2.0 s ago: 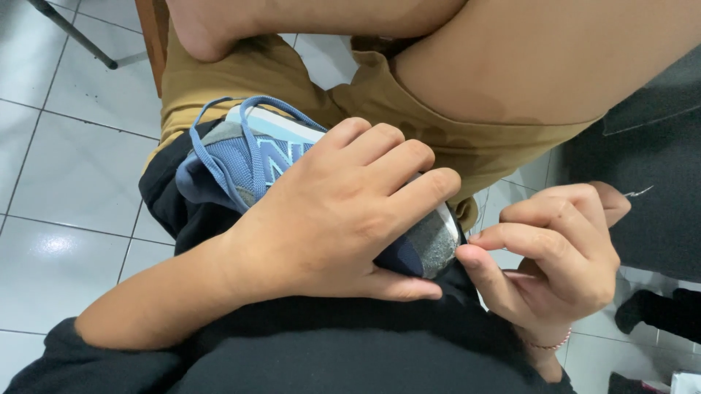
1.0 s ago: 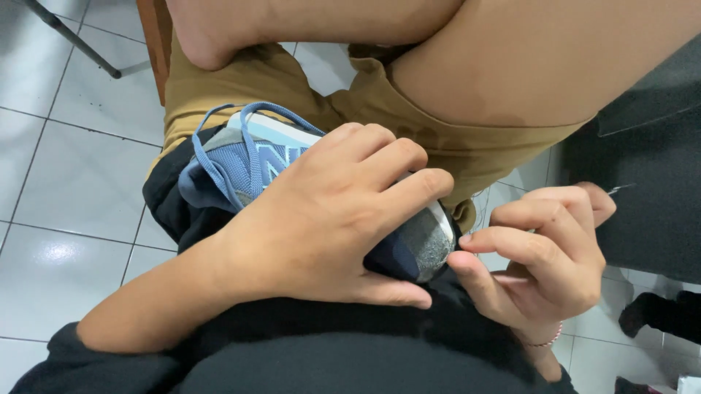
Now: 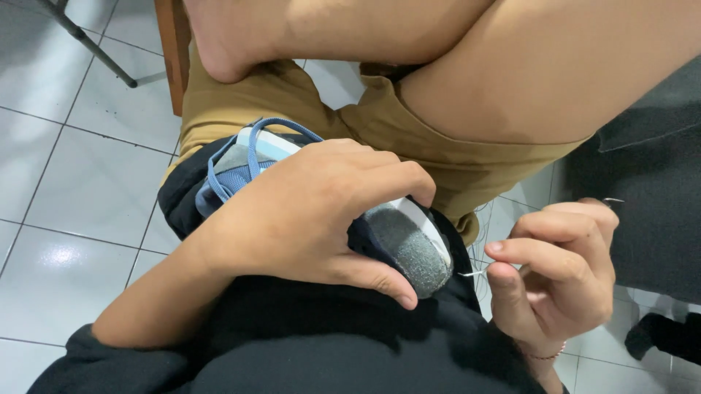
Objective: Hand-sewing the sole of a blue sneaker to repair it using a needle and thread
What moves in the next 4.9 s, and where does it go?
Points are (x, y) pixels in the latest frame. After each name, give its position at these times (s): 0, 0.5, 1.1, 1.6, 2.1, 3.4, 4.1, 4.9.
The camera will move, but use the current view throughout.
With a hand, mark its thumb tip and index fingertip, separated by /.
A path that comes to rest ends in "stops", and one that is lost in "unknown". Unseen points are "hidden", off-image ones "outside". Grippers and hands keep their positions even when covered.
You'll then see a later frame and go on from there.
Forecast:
blue sneaker: (329, 204) (326, 224) (326, 220) (307, 231) stops
hooked metal wire needle: (539, 241) (526, 250) (537, 242) (518, 249) (505, 259) stops
left hand: (416, 310)/(415, 209) (348, 375)/(396, 264) (407, 362)/(410, 224) (346, 387)/(386, 252) (350, 389)/(389, 263) (349, 392)/(392, 259) (351, 388)/(395, 257) (346, 392)/(394, 258)
right hand: (501, 261)/(495, 247) (509, 264)/(510, 256) (467, 273)/(482, 253) (454, 282)/(461, 259) (428, 302)/(434, 278) (411, 298)/(429, 276) (420, 293)/(437, 271) (414, 300)/(430, 277)

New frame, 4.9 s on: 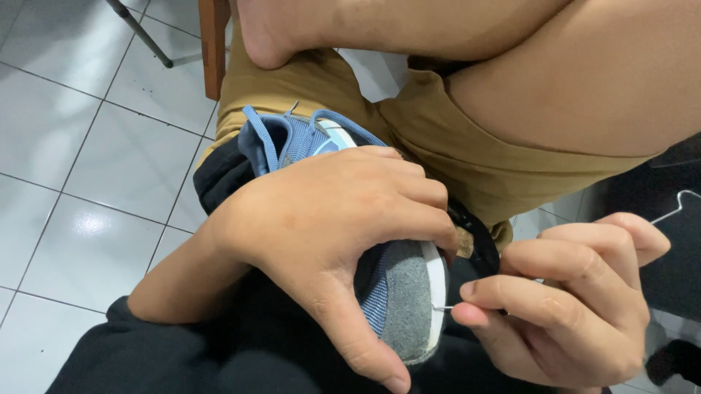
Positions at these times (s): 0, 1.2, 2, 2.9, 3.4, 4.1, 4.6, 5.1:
hooked metal wire needle: (565, 266) (573, 271) (563, 285) (557, 283) (551, 282) (549, 280) (554, 277) (545, 281)
right hand: (461, 304)/(478, 282) (468, 303)/(484, 282) (465, 342)/(475, 316) (467, 342)/(472, 312) (461, 343)/(467, 312) (460, 344)/(467, 312) (462, 334)/(471, 307) (455, 339)/(463, 313)

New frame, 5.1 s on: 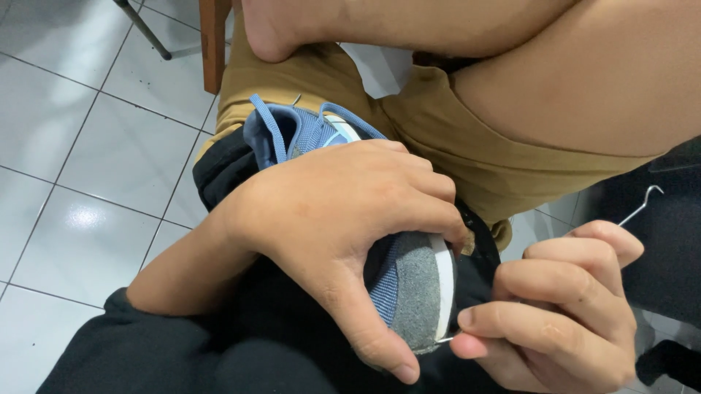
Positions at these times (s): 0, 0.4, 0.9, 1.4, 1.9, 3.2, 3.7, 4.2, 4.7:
blue sneaker: (367, 220) (368, 219) (369, 220) (394, 222) (416, 226) (417, 225) (406, 219) stops
hooked metal wire needle: (551, 279) (546, 281) (546, 279) (564, 292) (585, 303) (585, 291) (567, 295) stops
left hand: (398, 381)/(458, 252) (402, 381)/(454, 254) (406, 381)/(458, 255) outside/(479, 256) (444, 393)/(496, 268) outside/(493, 269) (436, 388)/(481, 264) stops
right hand: (460, 336)/(468, 310) (456, 342)/(465, 312) (456, 338)/(461, 309) (475, 353)/(478, 323) (492, 353)/(491, 321) (495, 316)/(507, 294) (491, 344)/(495, 312) (489, 336)/(494, 306) (491, 336)/(494, 307)

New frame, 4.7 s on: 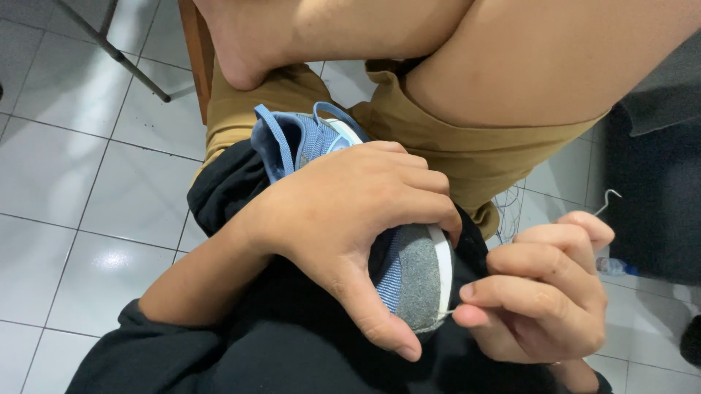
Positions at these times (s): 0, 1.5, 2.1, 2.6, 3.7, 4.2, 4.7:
hooked metal wire needle: (531, 264) (523, 259) (518, 264) (527, 265) (518, 266) (510, 265) (521, 259)
left hand: (406, 361)/(444, 244) (405, 360)/(442, 243) (409, 356)/(447, 241) (418, 352)/(451, 243) stops
right hand: (464, 312)/(469, 286) (465, 312)/(471, 285) (454, 312)/(459, 284) (467, 306)/(471, 281) (454, 313)/(458, 285) (454, 313)/(461, 282) (460, 297)/(466, 277)

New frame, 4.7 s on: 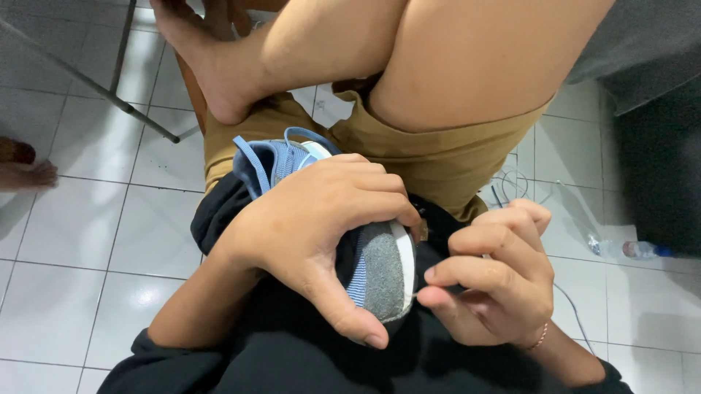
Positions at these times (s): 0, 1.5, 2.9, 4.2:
blue sneaker: (335, 220) (437, 247) (495, 244) (378, 197)
hooked metal wire needle: (482, 251) (608, 311) outside (554, 241)
left hand: (383, 348)/(411, 243) outside/(518, 279) (638, 373)/(575, 253) (451, 301)/(445, 197)
right hand: (426, 294)/(435, 274) (567, 393)/(546, 342) (637, 330)/(634, 308) (491, 277)/(496, 256)

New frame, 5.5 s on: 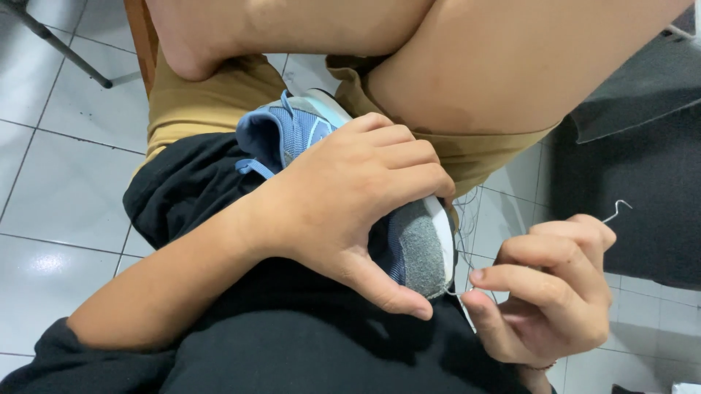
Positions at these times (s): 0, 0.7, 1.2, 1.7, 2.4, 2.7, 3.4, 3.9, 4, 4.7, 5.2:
hooked metal wire needle: (539, 257) (533, 255) (535, 253) (537, 249) (541, 250) (551, 256) (535, 271) (532, 269) (532, 269) (545, 252) (540, 261)
right hand: (470, 295)/(478, 272) (466, 290)/(472, 268) (467, 283)/(475, 264) (473, 281)/(481, 262) (469, 276)/(481, 262) (480, 276)/(492, 265) (470, 292)/(477, 279) (465, 287)/(476, 273) (465, 286)/(476, 275) (478, 264)/(487, 256) (470, 289)/(480, 270)

